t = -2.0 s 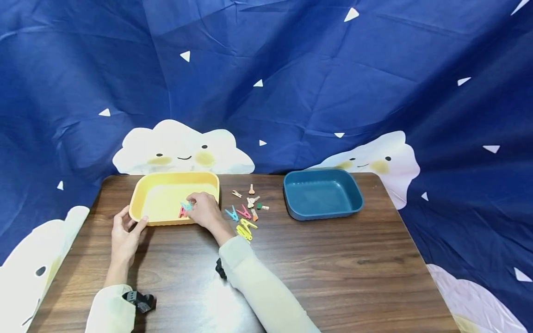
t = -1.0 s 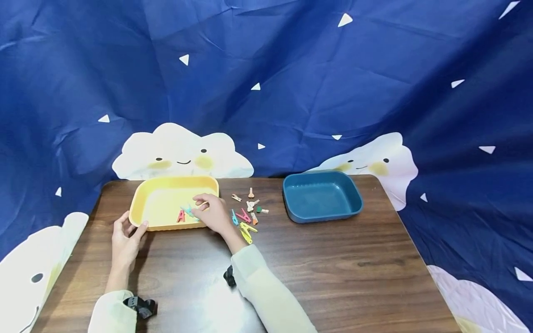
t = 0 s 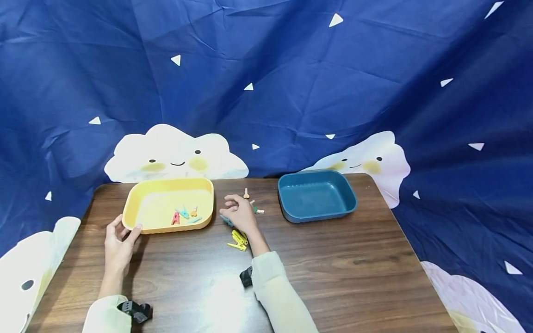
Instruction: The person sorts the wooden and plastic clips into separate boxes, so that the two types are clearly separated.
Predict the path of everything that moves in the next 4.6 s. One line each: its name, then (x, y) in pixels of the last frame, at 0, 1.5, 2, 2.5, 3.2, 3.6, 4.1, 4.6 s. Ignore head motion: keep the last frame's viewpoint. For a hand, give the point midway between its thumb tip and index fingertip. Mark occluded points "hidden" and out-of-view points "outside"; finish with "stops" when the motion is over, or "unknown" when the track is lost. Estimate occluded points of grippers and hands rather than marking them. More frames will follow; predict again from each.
red plastic clip: hidden (240, 212) (239, 213) (240, 212) (241, 208) (239, 205) (234, 204) (229, 200)
right hand: (229, 204) (240, 215) (239, 214) (238, 210) (239, 206) (237, 204) (234, 201) (228, 200)

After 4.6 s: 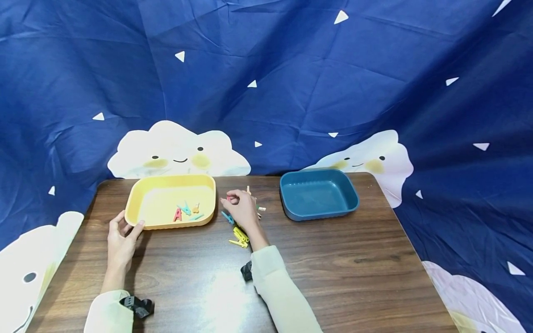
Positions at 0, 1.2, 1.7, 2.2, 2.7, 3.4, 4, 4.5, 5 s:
red plastic clip: (232, 198) (213, 194) (205, 194) (195, 201) (186, 216) stops
right hand: (230, 197) (212, 193) (203, 193) (192, 201) (192, 205) (194, 200) (221, 194) (237, 202) (244, 212)

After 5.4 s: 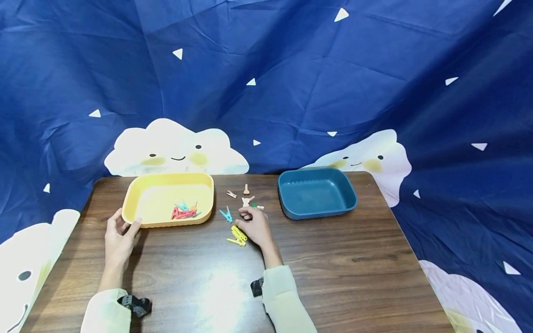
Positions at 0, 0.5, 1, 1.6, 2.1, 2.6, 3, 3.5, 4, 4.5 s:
yellow plastic clip: hidden (241, 221) (242, 219) (242, 217) (241, 214) (238, 212) (235, 209) (229, 206) (221, 202) (215, 201)
right hand: (244, 216) (243, 220) (245, 218) (245, 216) (244, 212) (242, 209) (239, 206) (232, 204) (224, 201) (217, 200)

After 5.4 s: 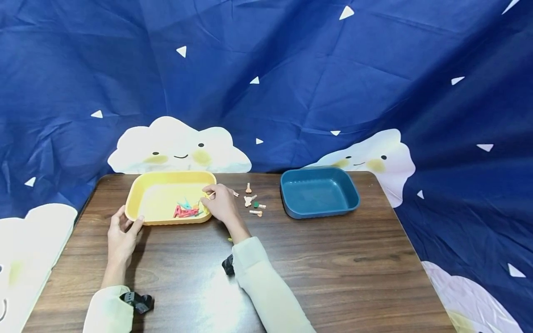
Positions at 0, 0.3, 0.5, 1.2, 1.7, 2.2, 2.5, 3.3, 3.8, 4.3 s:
yellow plastic clip: (207, 197) (204, 196) (201, 195) (193, 197) (189, 199) stops
right hand: (209, 194) (205, 193) (202, 193) (195, 196) (196, 198) (196, 194) (205, 188) (225, 188) (232, 193) (234, 198)

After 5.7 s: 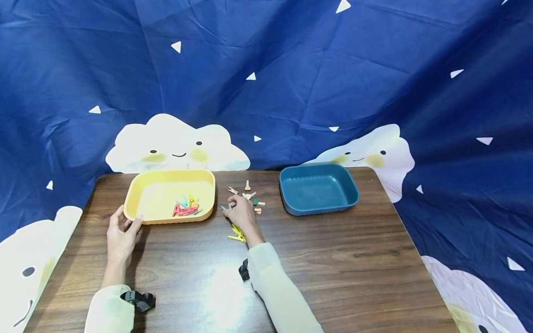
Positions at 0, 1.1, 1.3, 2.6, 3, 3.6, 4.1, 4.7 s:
light blue plastic clip: (227, 209) (226, 205) (226, 204) (215, 188) (209, 187) (199, 189) (188, 197) (187, 204)
right hand: (232, 205) (232, 202) (232, 201) (221, 186) (215, 184) (204, 188) (193, 195) (193, 196)

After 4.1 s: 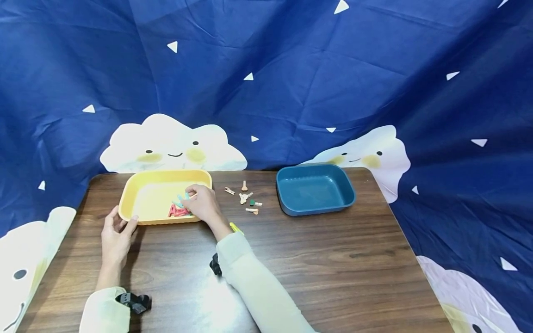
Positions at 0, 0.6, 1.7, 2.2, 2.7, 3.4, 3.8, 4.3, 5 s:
yellow plastic clip: (235, 228) (235, 228) (235, 228) (235, 228) (236, 227) (238, 217) (239, 209) (235, 201) (222, 193)
right hand: (190, 195) (189, 197) (238, 205) (239, 222) (240, 226) (241, 217) (242, 209) (238, 201) (225, 193)

